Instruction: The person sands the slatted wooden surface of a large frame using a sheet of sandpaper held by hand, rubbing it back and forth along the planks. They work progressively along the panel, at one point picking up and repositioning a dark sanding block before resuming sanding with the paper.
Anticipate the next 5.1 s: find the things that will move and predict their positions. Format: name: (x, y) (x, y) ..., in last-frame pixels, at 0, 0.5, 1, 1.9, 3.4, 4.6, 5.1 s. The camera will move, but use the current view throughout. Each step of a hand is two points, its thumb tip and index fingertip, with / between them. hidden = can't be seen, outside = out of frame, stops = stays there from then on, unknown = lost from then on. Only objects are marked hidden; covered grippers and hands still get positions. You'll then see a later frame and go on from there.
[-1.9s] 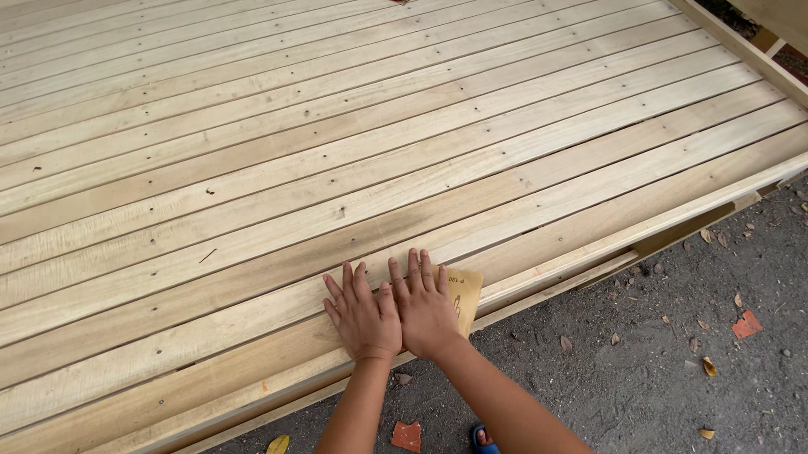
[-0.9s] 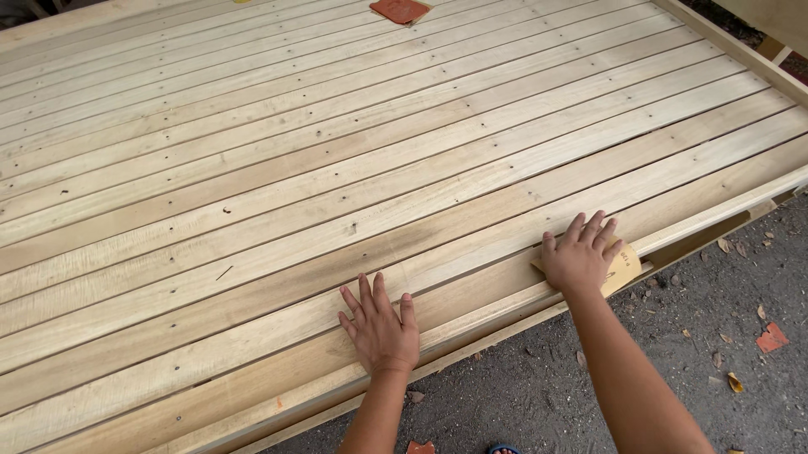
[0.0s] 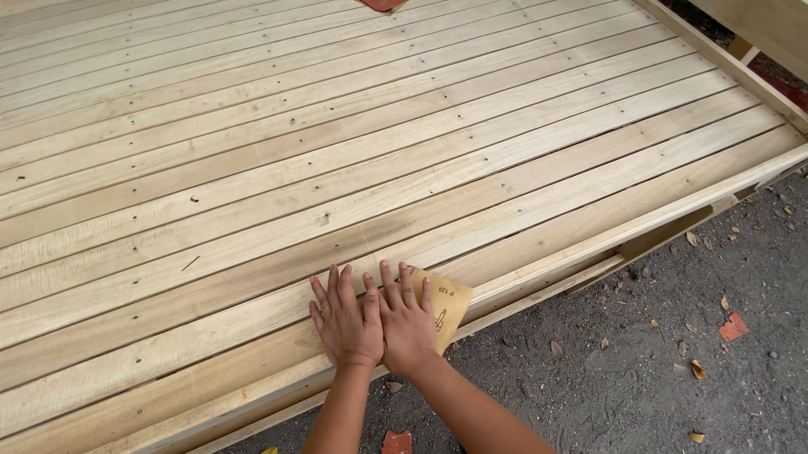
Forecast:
tan-backed sandpaper sheet: (429, 303) (533, 267) (567, 253) (487, 280) (479, 224) (498, 209) (496, 201)
left hand: (373, 288)/(345, 266) (375, 286)/(348, 266) (375, 292)/(351, 270) (425, 284)/(422, 277) (405, 230)/(387, 217) (409, 234)/(392, 223) (411, 231)/(389, 215)
right hand: (377, 322)/(373, 275) (490, 244)/(510, 211) (536, 226)/(561, 194) (434, 250)/(449, 217) (453, 255)/(445, 219) (464, 222)/(470, 190) (459, 211)/(464, 181)

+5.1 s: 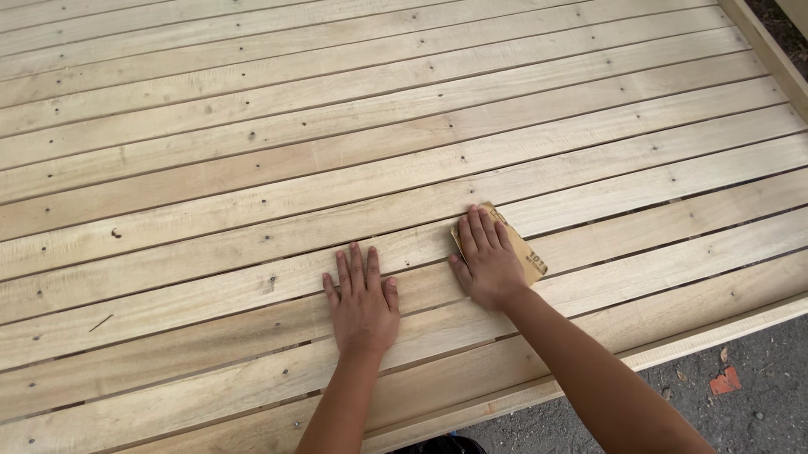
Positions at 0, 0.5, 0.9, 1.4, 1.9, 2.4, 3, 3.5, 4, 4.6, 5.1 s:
tan-backed sandpaper sheet: (499, 248) (511, 279) (526, 308) (514, 277) (506, 273) (510, 284) (506, 263) (520, 295) (522, 302) (522, 302) (501, 254)
right hand: (453, 254)/(465, 215) (464, 287)/(470, 242) (470, 301)/(472, 256) (467, 284)/(479, 240) (461, 288)/(473, 242) (465, 298)/(473, 251) (462, 277)/(470, 232) (477, 313)/(481, 264) (474, 317)/(479, 268) (476, 320)/(482, 269) (457, 269)/(465, 223)

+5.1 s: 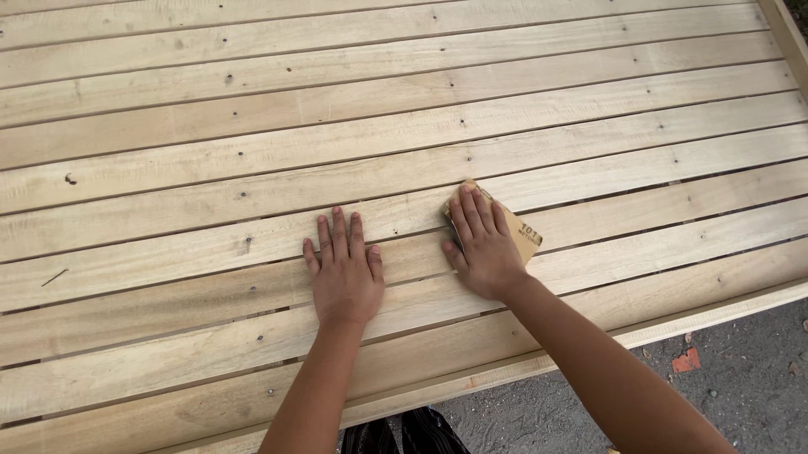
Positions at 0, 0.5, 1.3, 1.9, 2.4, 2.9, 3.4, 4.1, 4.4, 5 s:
tan-backed sandpaper sheet: (491, 230) (474, 179) (487, 252) (487, 253) (471, 188) (466, 167) (479, 212) (456, 182) (476, 247) (482, 245)
right hand: (445, 243)/(456, 195) (428, 191)/(441, 150) (439, 270)/(446, 220) (439, 271)/(443, 221) (424, 195)/(439, 153) (417, 169)/(435, 129) (429, 220)/(443, 176) (405, 186)/(421, 145) (426, 259)/(433, 212) (433, 259)/(445, 211)

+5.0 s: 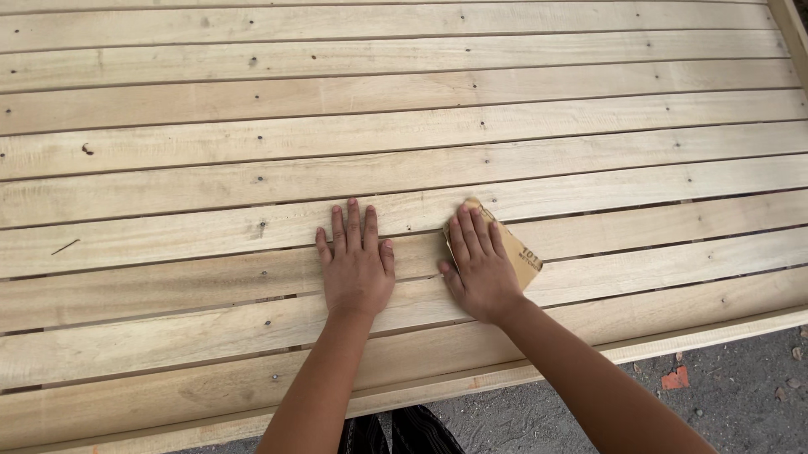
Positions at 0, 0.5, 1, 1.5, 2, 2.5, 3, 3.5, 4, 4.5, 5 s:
tan-backed sandpaper sheet: (491, 252) (481, 181) (490, 181) (502, 269) (495, 247) (484, 153) (471, 228) (475, 289) (452, 204) (446, 170) (460, 266)
right hand: (442, 262)/(457, 215) (432, 180)/(447, 142) (438, 180)/(455, 141) (451, 279)/(462, 230) (445, 255)/(459, 209) (429, 148)/(449, 110) (421, 240)/(435, 192) (426, 307)/(435, 255) (402, 210)/(418, 169) (395, 170)/(418, 130) (413, 287)/(423, 238)

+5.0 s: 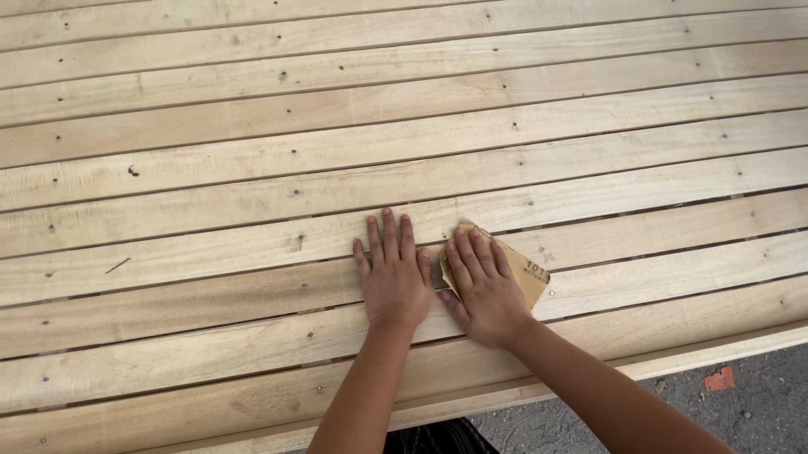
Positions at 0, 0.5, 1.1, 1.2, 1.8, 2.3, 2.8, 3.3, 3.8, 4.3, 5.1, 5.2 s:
tan-backed sandpaper sheet: (494, 270) (492, 276) (470, 206) (489, 267) (470, 205) (449, 167) (440, 224) (404, 286) (395, 219) (403, 196) (412, 257) (428, 301)
left hand: (424, 250)/(403, 217) (422, 247)/(403, 214) (419, 247)/(402, 214) (421, 245)/(404, 213) (418, 248)/(402, 215) (417, 249)/(402, 216) (406, 207)/(400, 181) (431, 305)/(427, 249) (446, 201)/(415, 171) (455, 181)/(424, 148) (465, 251)/(437, 211) (481, 303)/(460, 258)
right hand: (445, 292)/(454, 241) (442, 295)/(450, 243) (420, 218)/(432, 172) (440, 286)/(446, 236) (419, 218)/(429, 173) (398, 178)/(407, 136) (466, 189)/(437, 198) (501, 200)/(506, 166) (482, 210)/(487, 170) (485, 207)/(493, 169) stops

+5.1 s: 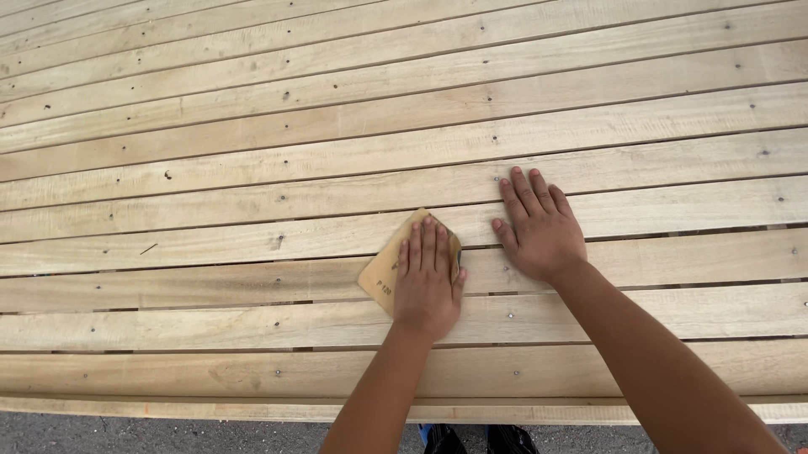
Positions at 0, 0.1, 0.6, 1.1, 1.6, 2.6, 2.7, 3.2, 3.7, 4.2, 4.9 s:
tan-backed sandpaper sheet: (409, 267) (416, 314) (421, 245) (427, 183) (444, 214) (447, 277) (452, 302) (446, 247) (426, 196) (385, 233) (375, 236)
left hand: (465, 267)/(440, 223) (473, 323)/(453, 273) (476, 248)/(456, 206) (481, 181)/(459, 145) (500, 218)/(480, 181) (503, 294)/(486, 245) (505, 318)/(491, 267) (501, 252)/(485, 209) (478, 196)/(460, 160) (435, 229)/(416, 196) (428, 222)/(400, 190)
right hand: (496, 219)/(505, 179) (496, 218)/(505, 179) (502, 214)/(510, 178) (506, 213)/(512, 179) (504, 216)/(511, 181) (509, 204)/(517, 170) (508, 204)/(518, 170) (514, 202)/(524, 169) (510, 204)/(523, 170) (461, 210)/(475, 173) (461, 211)/(477, 172)

